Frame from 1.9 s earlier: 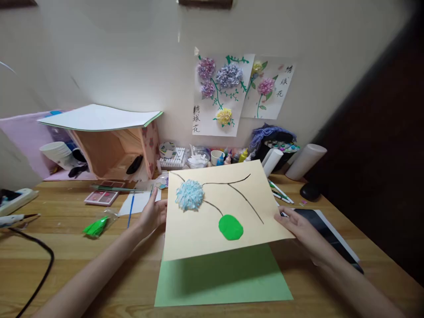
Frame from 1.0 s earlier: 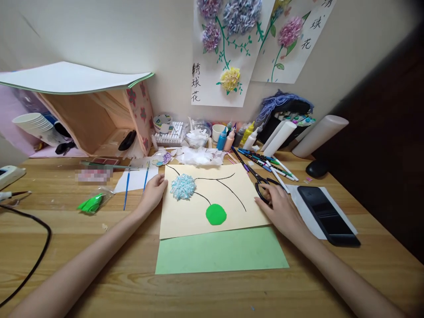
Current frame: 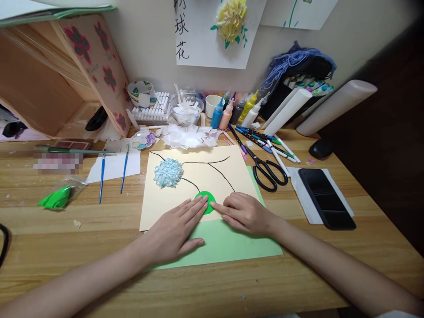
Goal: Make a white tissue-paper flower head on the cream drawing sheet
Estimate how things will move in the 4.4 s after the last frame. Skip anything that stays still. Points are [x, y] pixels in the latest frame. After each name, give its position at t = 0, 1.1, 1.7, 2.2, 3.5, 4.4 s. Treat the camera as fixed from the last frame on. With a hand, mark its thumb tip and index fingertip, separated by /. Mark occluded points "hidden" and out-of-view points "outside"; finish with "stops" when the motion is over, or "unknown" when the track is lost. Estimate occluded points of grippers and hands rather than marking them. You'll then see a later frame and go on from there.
small white tissue square: hidden [218, 151] [217, 191] [217, 187] stops
left hand: [204, 243]/[212, 205] [194, 220]/[204, 197] [216, 183]/[215, 186] [212, 187]/[211, 187] stops
right hand: [223, 216]/[210, 207] [224, 149]/[223, 149] [258, 160]/[255, 161] [244, 151]/[242, 153] [226, 140]/[230, 137] [245, 131]/[241, 133]

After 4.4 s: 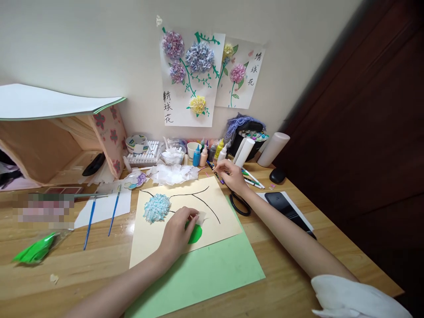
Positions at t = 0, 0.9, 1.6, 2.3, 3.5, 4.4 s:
pointed tan craft tool: [219, 175] [221, 209] [213, 214] [212, 214] [213, 209] [213, 213]
small white tissue square: [201, 217] [197, 227] stops
right hand: [217, 169]/[215, 170] [211, 213]/[207, 219] [203, 218]/[200, 223] [202, 219]/[200, 225] [204, 215]/[201, 221] [203, 217]/[200, 224]

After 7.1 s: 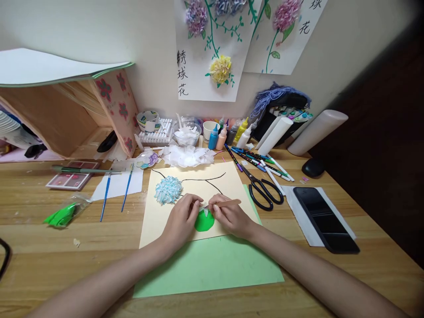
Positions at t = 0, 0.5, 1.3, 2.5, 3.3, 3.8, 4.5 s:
pointed tan craft tool: [225, 204] [234, 193] [237, 192] [227, 197] [230, 202] [218, 192] [215, 188]
small white tissue square: hidden hidden [196, 161] [203, 207] [206, 209] stops
left hand: [199, 201]/[202, 203] [193, 166]/[191, 161] [195, 159]/[197, 163] [203, 204]/[204, 212] [201, 208]/[202, 210] stops
right hand: [214, 206]/[210, 213] [224, 195]/[218, 202] [227, 193]/[220, 199] [216, 201]/[212, 209] [218, 203]/[212, 211] [208, 196]/[208, 208] [207, 194]/[209, 205]

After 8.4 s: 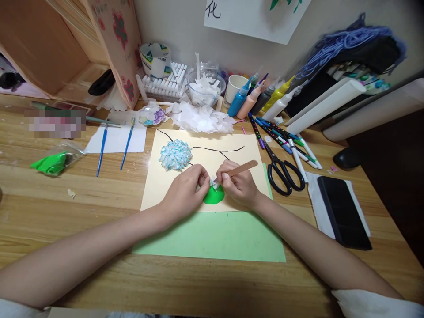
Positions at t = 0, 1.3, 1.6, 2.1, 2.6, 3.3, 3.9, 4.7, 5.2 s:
pointed tan craft tool: [236, 171] [250, 150] [245, 153] [232, 158] [233, 159] [237, 161] [234, 162] [238, 172] [238, 174]
small white tissue square: hidden [200, 110] [206, 112] [207, 176] [210, 180] [213, 182] stops
left hand: [208, 179]/[207, 183] [198, 108]/[196, 112] [207, 107]/[202, 113] [204, 169]/[205, 173] [205, 177]/[206, 180] [207, 180]/[208, 182] stops
right hand: [221, 174]/[221, 185] [241, 148]/[235, 159] [235, 152]/[227, 162] [220, 162]/[219, 175] [221, 164]/[221, 176] [225, 164]/[221, 177] [222, 166]/[221, 180] [222, 174]/[221, 186] [221, 176]/[220, 187]

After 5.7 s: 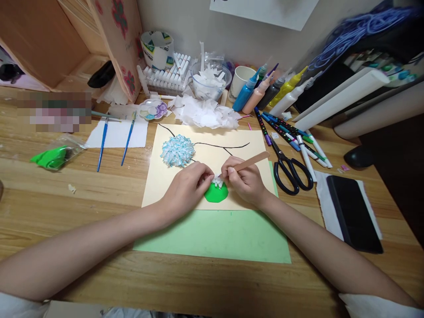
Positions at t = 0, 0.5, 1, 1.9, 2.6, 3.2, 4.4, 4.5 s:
pointed tan craft tool: [242, 165] [244, 173] [243, 170] [250, 139] [251, 139] [252, 139] [241, 179] [241, 178]
small white tissue square: hidden hidden hidden hidden [207, 108] [216, 115] [214, 188] [214, 184]
left hand: [211, 177]/[212, 180] [211, 178]/[212, 180] [212, 177]/[211, 181] [193, 125]/[194, 120] [203, 107]/[201, 108] [210, 112]/[207, 121] [208, 182]/[208, 183] [209, 178]/[208, 179]
right hand: [227, 169]/[226, 181] [227, 175]/[225, 185] [226, 174]/[225, 185] [240, 140]/[238, 149] [241, 140]/[239, 149] [242, 139]/[238, 149] [226, 176]/[221, 185] [226, 175]/[222, 183]

